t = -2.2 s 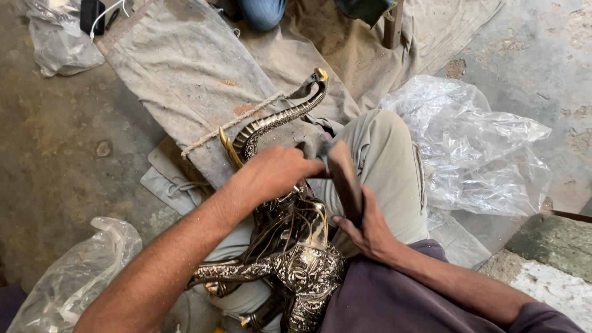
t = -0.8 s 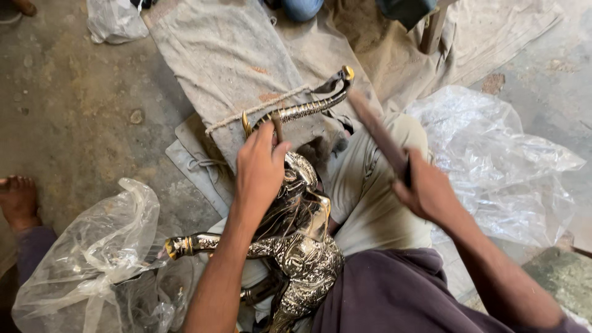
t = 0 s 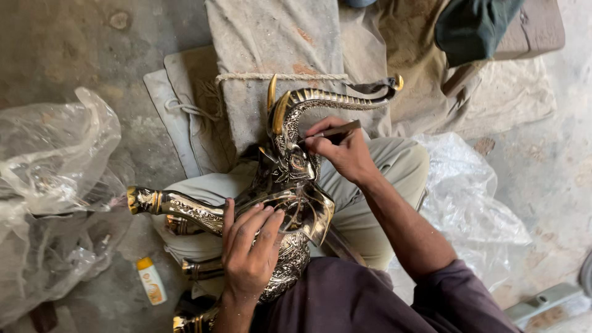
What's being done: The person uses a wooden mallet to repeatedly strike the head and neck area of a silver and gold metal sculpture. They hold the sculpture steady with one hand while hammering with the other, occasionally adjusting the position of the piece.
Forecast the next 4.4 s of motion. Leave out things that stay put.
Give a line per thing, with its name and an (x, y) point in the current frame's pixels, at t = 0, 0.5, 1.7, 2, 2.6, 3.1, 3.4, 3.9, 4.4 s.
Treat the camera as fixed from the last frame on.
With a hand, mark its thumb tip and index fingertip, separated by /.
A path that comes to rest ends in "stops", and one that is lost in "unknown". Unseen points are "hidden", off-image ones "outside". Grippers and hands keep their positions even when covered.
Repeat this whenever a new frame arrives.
silver and gold elephant sculpture: (287, 205) (286, 198) (277, 201) (279, 201) (287, 202) (333, 209) (318, 232) (310, 225) (310, 227)
flat wooden mallet stick: (342, 248) (342, 248) (342, 248) (342, 248) (342, 248) (342, 248) (325, 234) (425, 232) (432, 161)
small metal chisel: (333, 132) (335, 133) (340, 137) (343, 142) (364, 157) (333, 226) (311, 133) (346, 138) (345, 147)
left hand: (284, 226)/(280, 210) (294, 230)/(287, 213) (298, 231)/(290, 218) (298, 230)/(291, 218) (308, 244)/(285, 217) (342, 235)/(339, 229) (329, 156)/(312, 134) (346, 155)/(348, 125) (346, 159)/(346, 137)
right hand: (312, 142)/(314, 136) (308, 143)/(316, 140) (316, 152)/(327, 146) (318, 155)/(328, 151) (346, 160)/(349, 154) (362, 228)/(365, 222) (318, 240)/(323, 216) (408, 241)/(435, 205) (438, 169)/(430, 149)

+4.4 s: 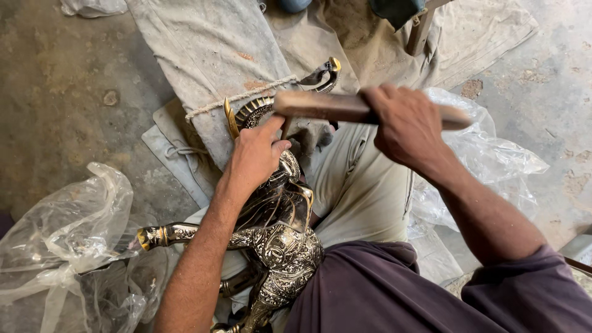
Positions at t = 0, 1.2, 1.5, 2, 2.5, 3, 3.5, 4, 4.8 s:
flat wooden mallet stick: (370, 110) (370, 99) (359, 81) (357, 76) (374, 84) (376, 83) (359, 85) (386, 186) (387, 172)
small metal chisel: (285, 130) (284, 125) (281, 120) (279, 119) (278, 121) (279, 120) (281, 117) (291, 113) (320, 143)
left hand: (291, 140)/(282, 120) (289, 138)/(278, 119) (289, 137)/(275, 119) (289, 136)/(273, 122) (291, 136)/(274, 122) (289, 134)/(274, 119) (287, 134)/(276, 115) (301, 133)/(291, 115) (304, 156)/(314, 139)
right hand: (384, 115)/(369, 101) (380, 101)/(369, 89) (373, 89)/(363, 74) (374, 84)/(372, 76) (377, 84)/(371, 81) (375, 83)/(371, 80) (378, 106)/(367, 76) (382, 211)/(392, 183) (367, 203)/(381, 175)

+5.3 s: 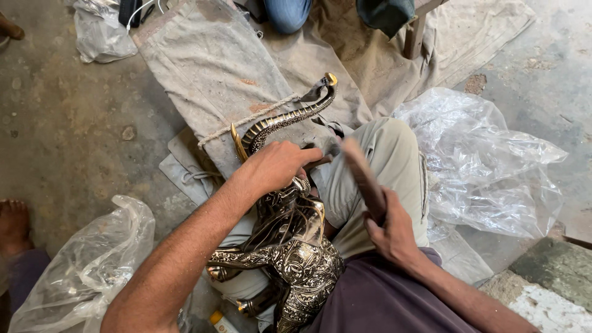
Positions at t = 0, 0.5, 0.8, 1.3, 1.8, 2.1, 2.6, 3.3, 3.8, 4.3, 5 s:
flat wooden mallet stick: (368, 187) (374, 185) (394, 173) (373, 178) (364, 184) (388, 184) (416, 186) (378, 179) (406, 167) (357, 127) (330, 116)
small metal chisel: (317, 161) (307, 154) (311, 153) (318, 162) (312, 165) (309, 165) (309, 166) (302, 157) (285, 157) (291, 159) (271, 167)
left hand: (303, 170)/(317, 155) (299, 161)/(314, 147) (306, 169)/(309, 148) (301, 172)/(310, 159) (296, 171)/(312, 158) (300, 175)/(302, 162) (297, 176)/(307, 159) (297, 163)/(304, 150) (300, 164)/(286, 150) (303, 165)/(291, 161) (292, 171)/(279, 178)
right hand: (366, 213)/(378, 189) (375, 214)/(385, 185) (381, 198)/(402, 168) (375, 203)/(388, 172) (373, 204)/(388, 174) (375, 200)/(398, 168) (376, 200)/(406, 174) (384, 208)/(391, 170) (396, 195)/(410, 158) (376, 132)/(368, 111) (334, 121)/(327, 106)

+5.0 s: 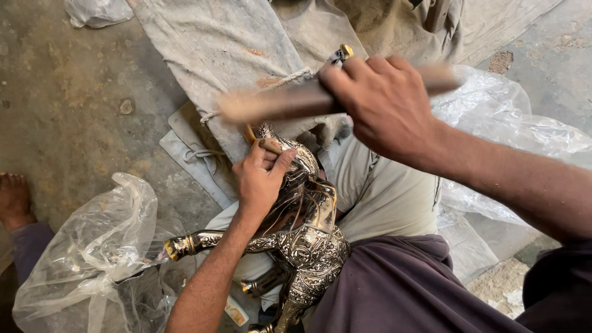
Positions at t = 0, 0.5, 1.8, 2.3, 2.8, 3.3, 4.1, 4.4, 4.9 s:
flat wooden mallet stick: (338, 93) (338, 94) (393, 96) (390, 95) (345, 81) (356, 77) (391, 100) (379, 98) (382, 96)
small metal chisel: (272, 148) (281, 154) (282, 147) (285, 147) (284, 143) (286, 144) (273, 144) (275, 159) hidden
left hand: (294, 153)/(281, 159) (299, 157)/(288, 155) (297, 150)/(284, 142) (298, 150)/(287, 148) (300, 151)/(287, 149) (302, 152)/(288, 152) (294, 150)/(282, 146) (295, 156)/(284, 154) (298, 154)/(289, 147)
right hand: (343, 98)/(336, 82) (358, 93)/(344, 78) (412, 104)/(398, 76) (368, 89)/(364, 82) (371, 96)/(361, 78) (381, 94)/(372, 77) (395, 97)/(385, 78) (373, 86)/(360, 64) (349, 101)/(349, 88)

